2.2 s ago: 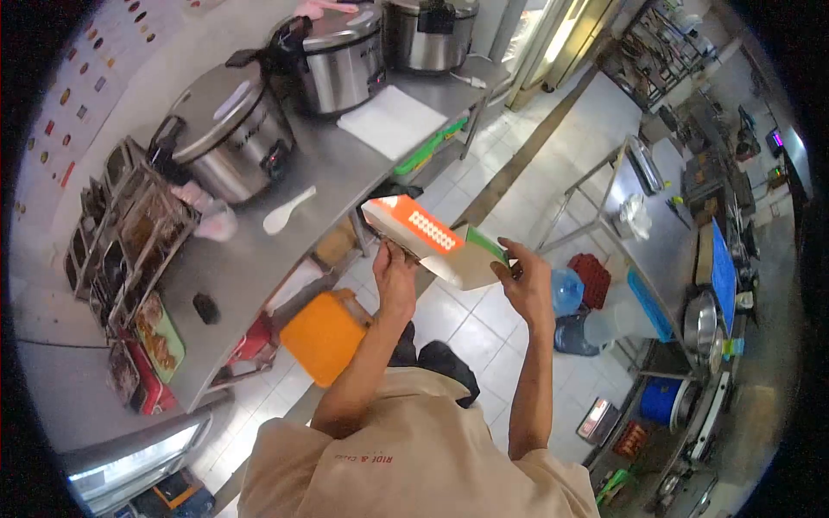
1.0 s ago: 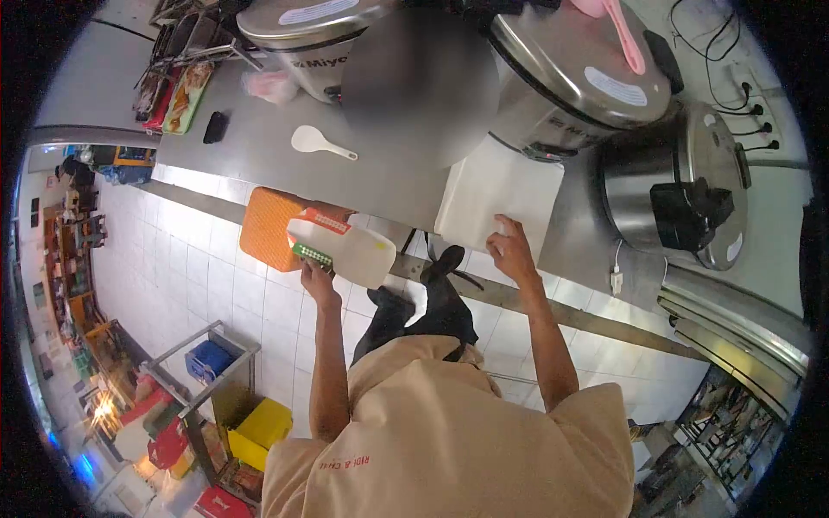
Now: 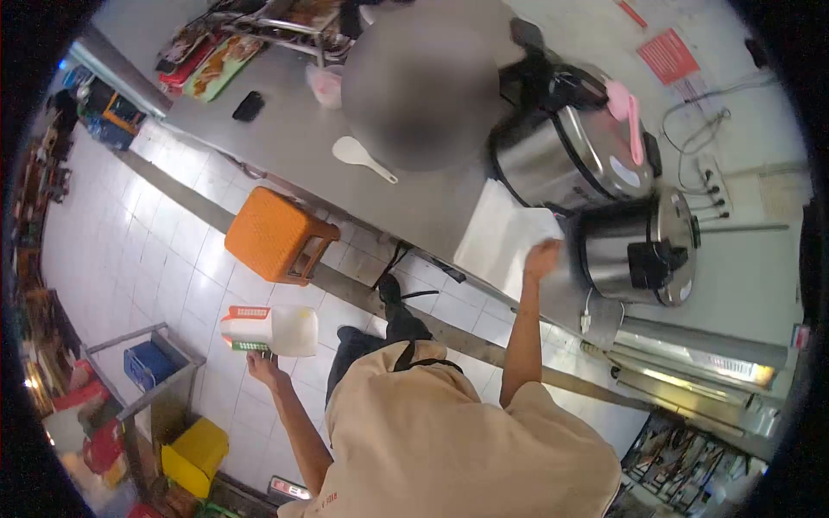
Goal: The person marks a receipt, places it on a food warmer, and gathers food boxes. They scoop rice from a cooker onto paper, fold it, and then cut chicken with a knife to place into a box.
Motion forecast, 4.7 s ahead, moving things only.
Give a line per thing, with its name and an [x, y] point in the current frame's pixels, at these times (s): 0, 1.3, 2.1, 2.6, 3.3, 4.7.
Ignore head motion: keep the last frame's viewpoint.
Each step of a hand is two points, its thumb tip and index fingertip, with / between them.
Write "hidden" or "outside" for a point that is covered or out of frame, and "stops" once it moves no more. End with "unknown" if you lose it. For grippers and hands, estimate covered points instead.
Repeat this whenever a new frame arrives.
orange and green paper food box: [268, 332] [77, 298] [38, 316] [36, 343] [45, 376] [46, 383]
white wrapping paper sheet: [521, 246] [95, 221] [62, 243] [27, 289] hidden hidden
left hand: [252, 349]/[256, 345] [79, 317]/[81, 312] [40, 328]/[41, 325] [39, 352]/[38, 350] [47, 382]/[49, 381] unknown
right hand: [545, 239]/[548, 238] [79, 222]/[82, 221] [53, 246]/[55, 243] unknown

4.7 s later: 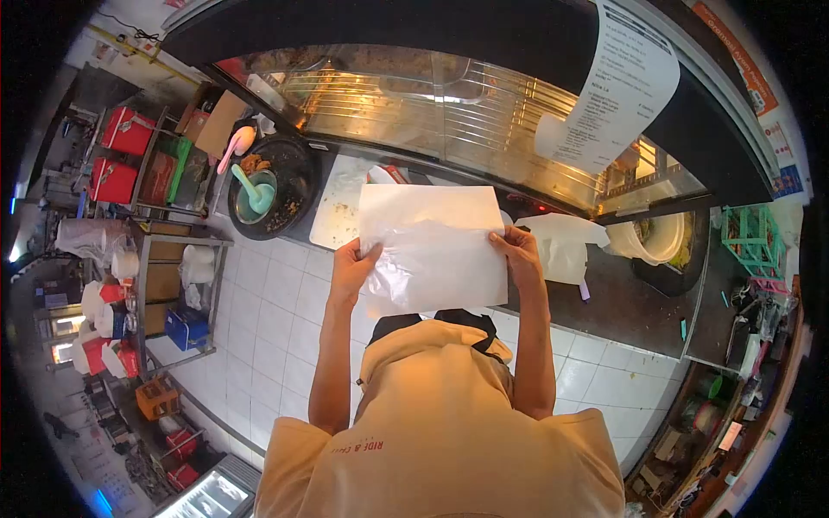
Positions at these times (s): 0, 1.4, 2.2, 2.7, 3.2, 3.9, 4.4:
white wrapping paper sheet: [433, 247] [466, 256] [419, 258] [387, 199] [389, 206] [395, 211] [394, 201]
left hand: [382, 246]/[383, 242] [434, 213]/[427, 196] [410, 261]/[411, 261] [388, 212]/[385, 213] [396, 219]/[389, 221] [395, 226]/[388, 228] [414, 238]/[417, 228]
right hand: [491, 237]/[489, 229] [513, 230]/[515, 229] [441, 274]/[441, 270] [419, 208]/[428, 210] [423, 211]/[432, 203] [428, 220]/[439, 215] [429, 221]/[436, 216]

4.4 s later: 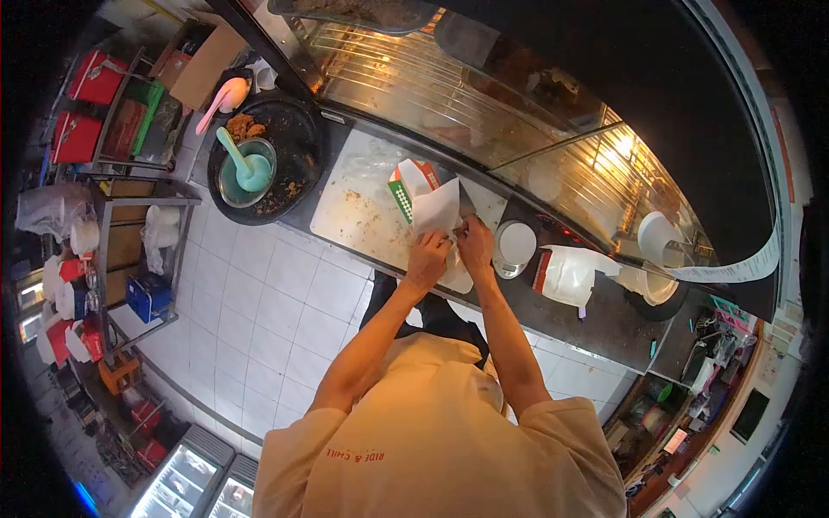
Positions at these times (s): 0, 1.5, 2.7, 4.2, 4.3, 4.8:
orange and green paper food box: [413, 189] [592, 333] [606, 319] stops
white wrapping paper sheet: [439, 216] [571, 353] [611, 323] stops
left hand: [442, 250]/[447, 239] [470, 308]/[473, 298] [425, 180]/[422, 168] [569, 458]/[577, 454] [565, 463]/[571, 462] [571, 474]/[572, 475]
right hand: [458, 230]/[466, 226] [572, 368]/[575, 367] [465, 300]/[470, 295] [596, 444]/[606, 426] [590, 467]/[604, 443] [582, 481]/[591, 467]

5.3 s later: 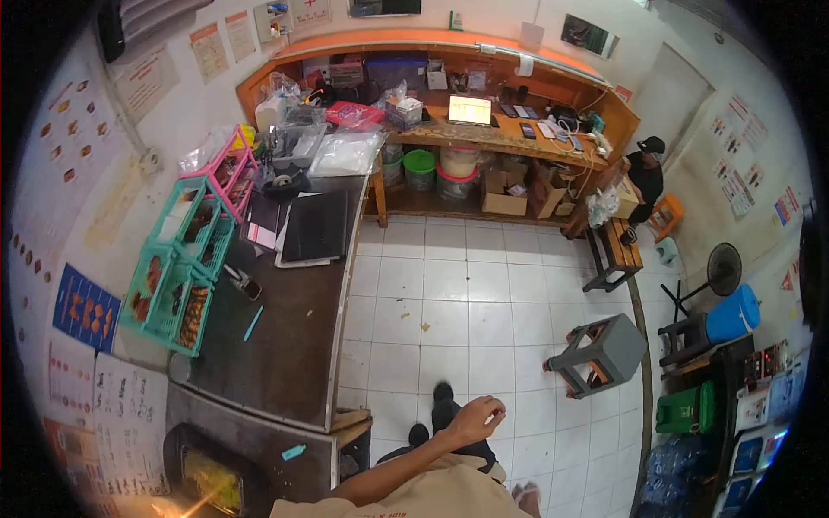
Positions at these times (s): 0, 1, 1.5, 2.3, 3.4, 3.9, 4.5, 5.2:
purple and orange box in tied plastic bag: [402, 109] [402, 109] [402, 109] [408, 104] [385, 90] [386, 73] [401, 34] [400, 26]
left hand: [503, 415]/[502, 412] [386, 165]/[385, 167] [402, 141]/[401, 142] [411, 100]/[398, 96] [387, 79]/[379, 81] [378, 51]/[376, 55] [385, 9]/[388, 11] outside
right hand: [531, 480]/[524, 481] [487, 216]/[483, 219] [495, 211]/[492, 216] [494, 198]/[493, 200] [503, 192]/[499, 195] [503, 187]/[500, 191] [503, 181]/[501, 185] [483, 189]/[483, 192]

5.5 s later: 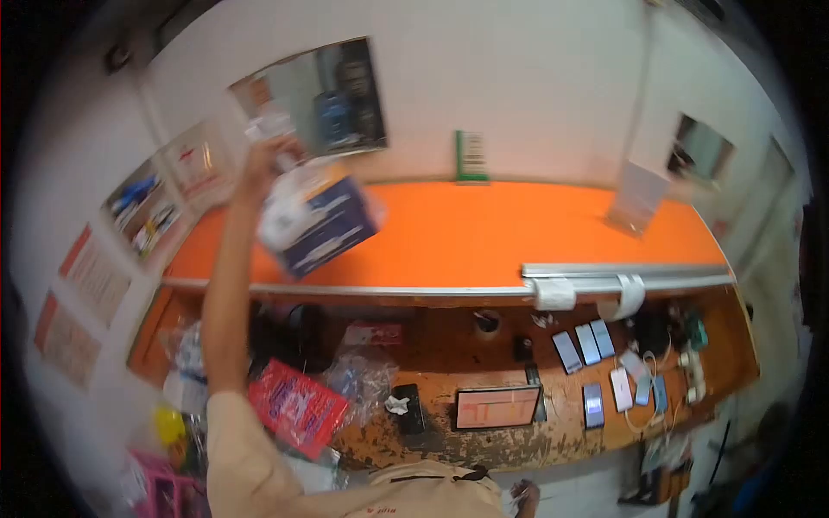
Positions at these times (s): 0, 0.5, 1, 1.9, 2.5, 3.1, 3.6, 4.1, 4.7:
purple and orange box in tied plastic bag: [317, 218] [331, 211] [334, 207] [318, 195] [317, 190] [317, 190] hidden hidden hidden
left hand: [285, 143]/[291, 154] [315, 176]/[296, 160] [365, 213]/[328, 225] [299, 477]/[305, 477] [301, 434]/[307, 434] outside unknown
right hand: [528, 478]/[523, 482] [516, 470]/[511, 476] [515, 461]/[511, 466] [321, 209]/[329, 202] [329, 220]/[350, 211] outside outside outside unknown

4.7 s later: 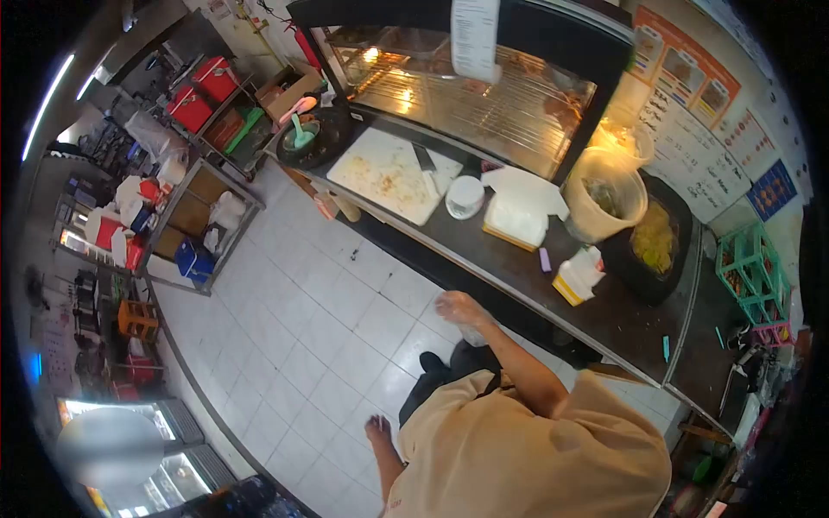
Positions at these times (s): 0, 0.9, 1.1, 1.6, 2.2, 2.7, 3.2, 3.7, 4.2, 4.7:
sliding glass door of food warmer: [512, 114] [480, 94] [409, 77] [427, 79] stops
fried chicken piece: hidden hidden hidden hidden hidden hidden [431, 165] [377, 178] stops
white-handled kitchen knife: [426, 167] [426, 167] [426, 167] [426, 167] [426, 167] [426, 167] [426, 167] [424, 159] [412, 202] [387, 174]
left hand: [369, 417]/[373, 413] [454, 114]/[478, 106] [421, 108]/[440, 92] [308, 212]/[309, 207] [317, 221]/[317, 220] [308, 245]/[310, 245] [318, 218]/[321, 219] [307, 192]/[311, 192] [323, 192]/[327, 192] [407, 149]/[413, 146]
right hand: [440, 306]/[440, 303] [433, 236]/[432, 239] [420, 268]/[418, 270] [485, 116]/[503, 105] [481, 88]/[493, 77] [505, 86]/[519, 77] [406, 166]/[416, 155] [423, 169]/[431, 162] [407, 217]/[410, 215] [385, 192]/[391, 182]

